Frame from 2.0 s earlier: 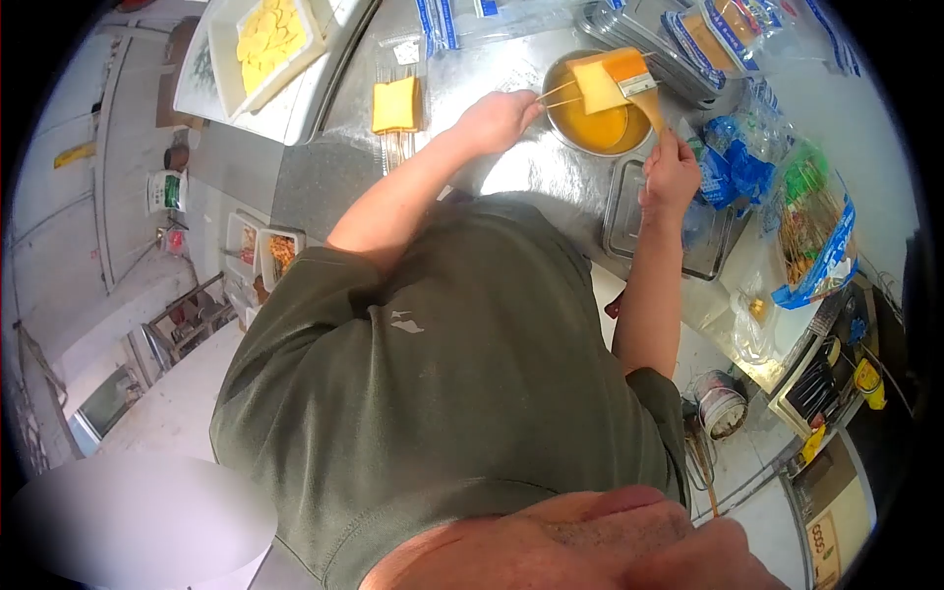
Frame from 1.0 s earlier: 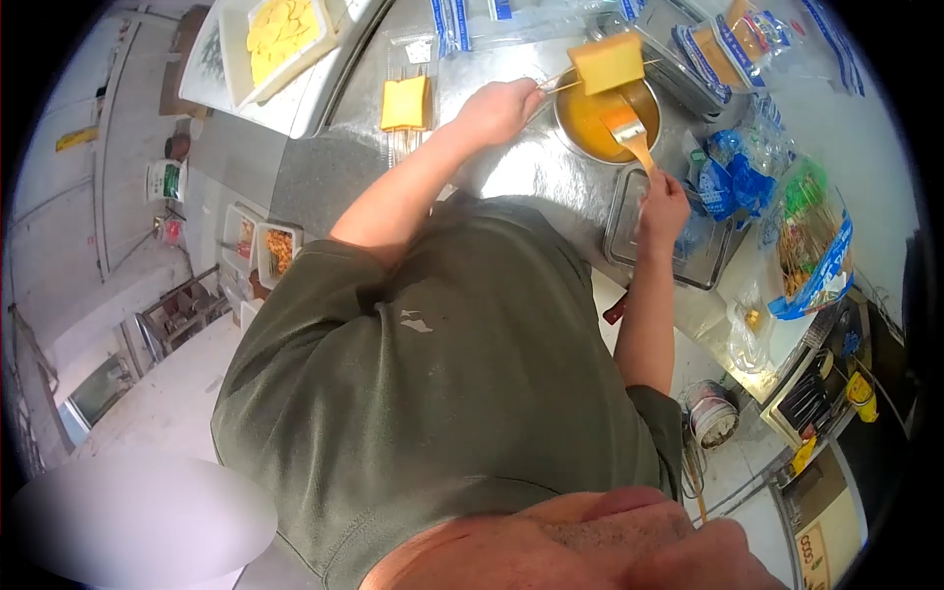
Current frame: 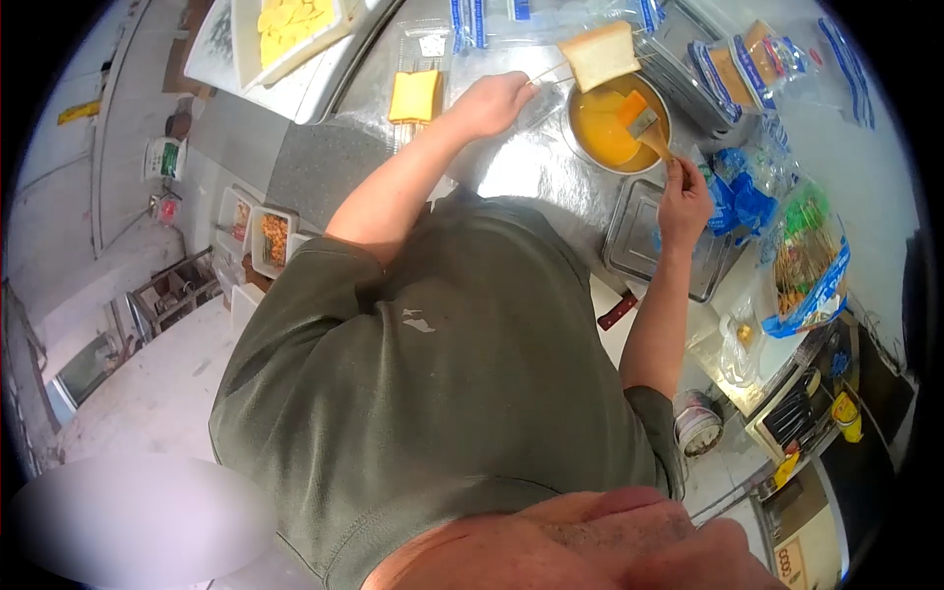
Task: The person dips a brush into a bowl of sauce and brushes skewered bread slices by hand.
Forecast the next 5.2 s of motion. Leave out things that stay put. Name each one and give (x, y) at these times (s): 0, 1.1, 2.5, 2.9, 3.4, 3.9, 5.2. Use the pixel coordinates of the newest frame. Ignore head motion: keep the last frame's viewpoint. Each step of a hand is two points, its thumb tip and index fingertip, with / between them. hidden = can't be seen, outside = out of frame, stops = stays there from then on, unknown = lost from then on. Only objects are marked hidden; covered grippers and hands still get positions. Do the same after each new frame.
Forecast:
wooden-handled basting brush: (649, 130) (621, 135) (624, 124) (648, 118) (639, 122) (636, 138) (664, 109)
skewered bread slice: (599, 56) (612, 67) (608, 66) (637, 93) (638, 94) (618, 83) (624, 93)
left hand: (535, 90)/(523, 92) (543, 83)/(529, 83) (544, 89)/(530, 90) (576, 112)/(558, 112) (576, 114)/(558, 113) (554, 101)/(537, 103) (560, 112)/(542, 113)
right hand: (674, 165)/(676, 161) (655, 151)/(656, 146) (654, 142)/(652, 147) (665, 160)/(656, 160) (660, 162)/(648, 163) (664, 168)/(659, 170) (685, 153)/(675, 157)

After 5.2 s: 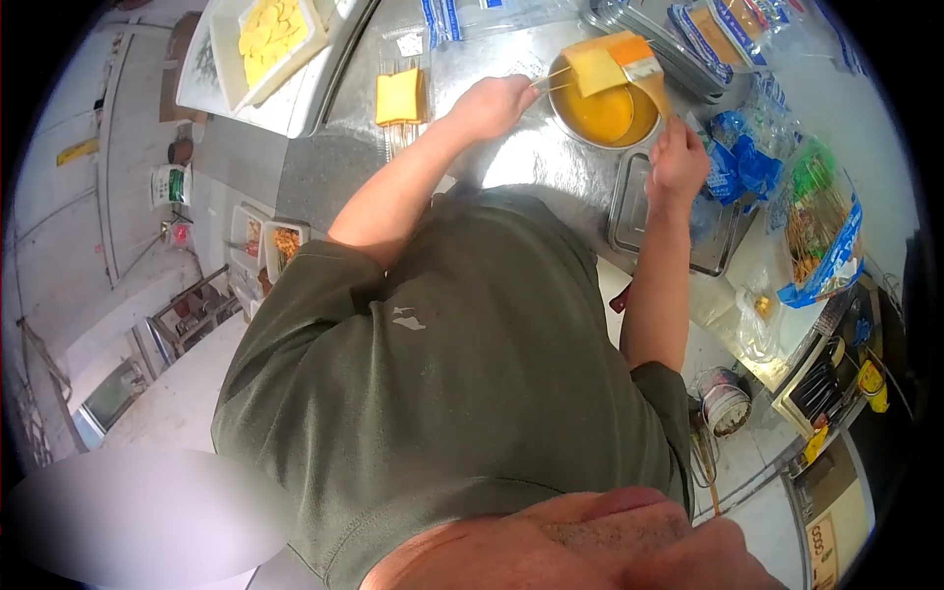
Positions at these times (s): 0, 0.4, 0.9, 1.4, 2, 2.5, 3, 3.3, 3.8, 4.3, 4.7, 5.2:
wooden-handled basting brush: (646, 75) (645, 73) (635, 75) (622, 91) (644, 115) (677, 122) (634, 75) (628, 92) (615, 91) (611, 99) (611, 120) (606, 120)
skewered bread slice: (602, 65) (600, 63) (601, 59) (607, 54) (597, 39) (602, 46) (600, 52) (570, 46) (382, 85) (391, 91) stops
left hand: (538, 93)/(522, 97) (536, 93)/(520, 95) (539, 91)/(524, 94) (547, 90)/(533, 91) (536, 77)/(524, 82) (527, 80)/(511, 69) (544, 94)/(527, 91) (523, 108)/(510, 108) (395, 145)/(394, 155) (406, 151)/(392, 154) (417, 163)/(388, 158) (422, 162)/(395, 159)
right hand: (674, 119)/(666, 124) (671, 116)/(664, 122) (662, 113)/(656, 121) (638, 130)/(644, 122) (668, 150)/(661, 153) (698, 160)/(703, 156) (662, 121)/(665, 116) (655, 142)/(654, 142) (638, 123)/(635, 125) (632, 135)/(640, 117) (616, 144)/(637, 113) (614, 166)/(638, 140)

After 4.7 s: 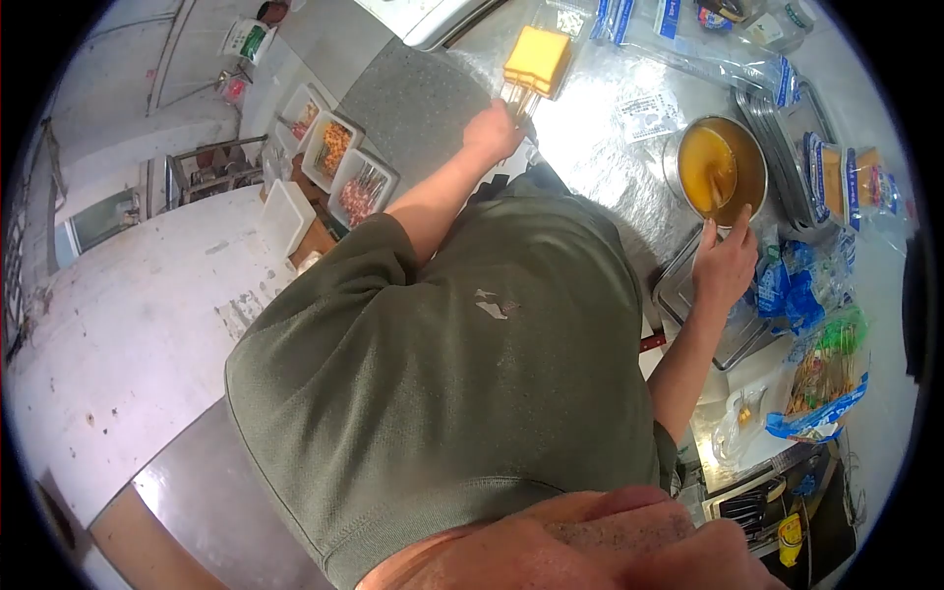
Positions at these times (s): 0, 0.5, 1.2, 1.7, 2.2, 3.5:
skewered bread slice: (537, 55) (537, 55) (537, 49) (520, 36) (502, 12) outside
bunch of skewered bread slices: (538, 63) (538, 63) (538, 59) (529, 48) (538, 22) outside
left hand: (525, 131)/(498, 111) (530, 132)/(504, 115) (532, 129)/(505, 112) (519, 114)/(511, 110) (560, 107)/(556, 107) (616, 48)/(632, 66)
right hand: (715, 221)/(746, 207) (706, 239)/(737, 231) (676, 226)/(697, 211) (661, 223)/(680, 207) (561, 146)/(553, 146) (615, 79)/(612, 66)

